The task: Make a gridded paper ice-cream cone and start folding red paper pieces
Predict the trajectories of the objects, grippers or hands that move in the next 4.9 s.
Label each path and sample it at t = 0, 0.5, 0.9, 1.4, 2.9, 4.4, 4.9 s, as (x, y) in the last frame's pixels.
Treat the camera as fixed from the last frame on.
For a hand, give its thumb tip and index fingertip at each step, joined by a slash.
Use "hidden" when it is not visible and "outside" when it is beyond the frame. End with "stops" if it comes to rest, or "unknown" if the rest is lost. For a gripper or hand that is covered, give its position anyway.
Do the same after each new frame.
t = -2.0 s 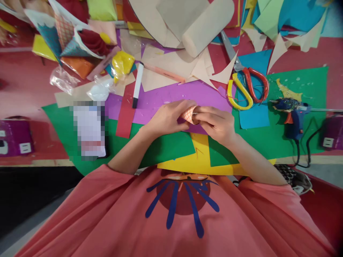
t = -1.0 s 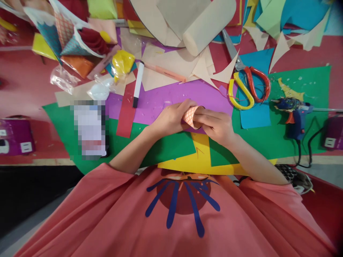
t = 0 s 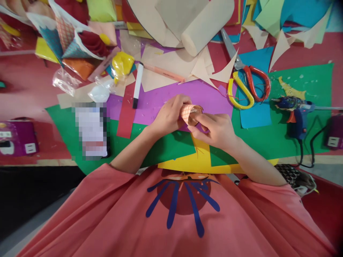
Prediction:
orange gridded paper cone: (189, 114) (188, 107) (190, 107) (186, 107) (188, 119) (186, 115) (186, 116)
left hand: (195, 117)/(191, 106) (188, 106)/(188, 100) (187, 104)/(186, 98) (192, 113)/(186, 99) (194, 126)/(195, 115) (193, 120)/(189, 111) (191, 121)/(189, 111)
right hand: (190, 125)/(186, 116) (183, 136)/(177, 113) (181, 133)/(179, 111) (196, 125)/(186, 118) (188, 105)/(188, 114) (191, 113)/(184, 109) (187, 113)/(186, 115)

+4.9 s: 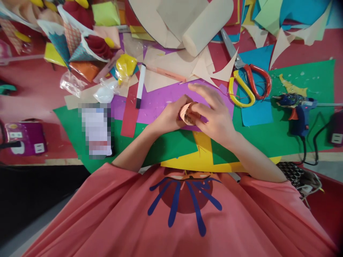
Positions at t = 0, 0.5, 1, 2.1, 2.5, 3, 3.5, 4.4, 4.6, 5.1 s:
left hand: (193, 120)/(190, 110) (192, 115)/(193, 103) (196, 119)/(190, 110) (195, 120)/(192, 109) (194, 120)/(191, 107) (194, 122)/(189, 111) (195, 121)/(192, 110) (197, 119)/(188, 111) (195, 119)/(190, 110) (194, 112)/(186, 106)
right hand: (189, 111)/(188, 113) (187, 118)/(183, 118) (192, 119)/(184, 117) (189, 112)/(187, 118) (187, 123)/(180, 118) (192, 126)/(188, 121) (186, 129)/(183, 123) (193, 122)/(180, 120) (190, 122)/(183, 120) (186, 124)/(176, 115)

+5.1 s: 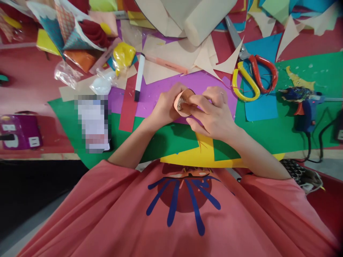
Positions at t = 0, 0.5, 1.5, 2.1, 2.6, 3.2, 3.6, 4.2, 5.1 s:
orange gridded paper cone: (183, 104) (183, 99) (181, 96) (180, 91) (174, 84) (160, 74) stops
beige paper towel roll: (210, 16) (210, 16) (210, 16) (207, 11) outside (227, 90) (212, 111) (215, 116) (221, 102)
beige paper towel piece: hidden hidden hidden hidden hidden hidden hidden (186, 116) (185, 109)
left hand: (195, 105)/(188, 99) (191, 99)/(186, 95) (187, 99)/(181, 92) (181, 99)/(179, 82) (175, 93)/(173, 76) (183, 94)/(188, 65) (193, 99)/(191, 93) (193, 91)/(173, 106) (189, 89)/(170, 104)
right hand: (187, 118)/(177, 108) (186, 118)/(172, 105) (194, 94)/(180, 89) (208, 30)/(196, 2) (239, 31)/outside (227, 85)/(223, 79) (212, 98)/(196, 99) (214, 93)/(206, 95) (223, 84)/(215, 93)

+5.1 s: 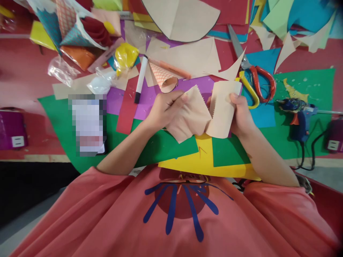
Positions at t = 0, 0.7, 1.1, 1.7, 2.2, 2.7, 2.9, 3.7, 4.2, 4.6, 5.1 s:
orange gridded paper cone: (163, 78) (163, 78) (163, 78) (163, 78) (163, 78) (163, 78) (163, 78) (171, 87) (190, 103) (190, 102) (194, 102)
beige paper towel roll: (223, 109) (225, 102) (245, 85) (242, 38) (218, 23) stops
beige paper towel piece: (189, 114) (191, 112) (191, 116) (194, 121) (195, 120) (196, 119) (197, 106) (235, 75) (220, 82) (205, 89) (217, 96)
left hand: (194, 95)/(173, 108) (192, 107)/(178, 107) (189, 107)/(178, 109) (193, 113)/(187, 115) unknown
right hand: (227, 92)/(218, 100) (223, 99)/(216, 96) (262, 76)/(232, 68) (247, 88)/(265, 45) unknown

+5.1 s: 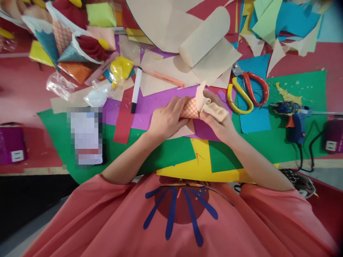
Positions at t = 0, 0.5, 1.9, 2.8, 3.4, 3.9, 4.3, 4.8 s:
orange gridded paper cone: (190, 109) (192, 109) (192, 108) (187, 101) (188, 101) (187, 97) (183, 93) (182, 93)
beige paper towel piece: (209, 105) (209, 103) (209, 112) (197, 108) (194, 105) (196, 101) (195, 95) (195, 89)
left hand: (186, 116)/(187, 99) (189, 116)/(189, 99) (183, 111)/(191, 99) (198, 102)/(195, 97) (195, 102)/(195, 96) (191, 99)/(192, 92) (191, 96)/(186, 87) (191, 95)/(186, 86)
right hand: (199, 113)/(196, 108) (198, 117)/(193, 104) (195, 119)/(201, 116) (203, 108)/(185, 110) (188, 95)/(187, 101) (191, 97)/(191, 106) (215, 109)/(205, 100) (196, 117)/(182, 102)

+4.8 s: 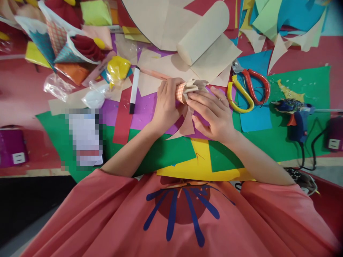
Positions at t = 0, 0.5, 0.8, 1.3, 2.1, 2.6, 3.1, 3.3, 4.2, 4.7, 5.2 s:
orange gridded paper cone: (181, 93) (184, 98) (183, 96) (184, 97) (187, 97) (185, 105) (186, 103) (186, 103) (184, 99) stops
beige paper towel piece: (194, 88) (194, 92) (196, 90) (190, 93) (198, 93) (195, 99) (196, 97) (196, 97) (188, 96) (184, 97) (188, 96)
left hand: (190, 94)/(185, 86) (193, 101)/(191, 89) (192, 99)/(189, 87) (194, 104)/(189, 89) (195, 108)/(194, 86) (196, 111)/(190, 93) (197, 110)/(191, 92) (197, 110)/(192, 91) (194, 106)/(192, 89) (195, 105)/(191, 88) (193, 104)/(188, 91)
right hand: (195, 117)/(181, 102) (187, 119)/(181, 104) (195, 116)/(186, 108) (196, 113)/(184, 100) (192, 112)/(184, 98) (189, 115)/(183, 105) (199, 114)/(185, 106) (200, 113)/(186, 103) (189, 118)/(177, 107) (194, 121)/(180, 112) (194, 118)/(183, 107)

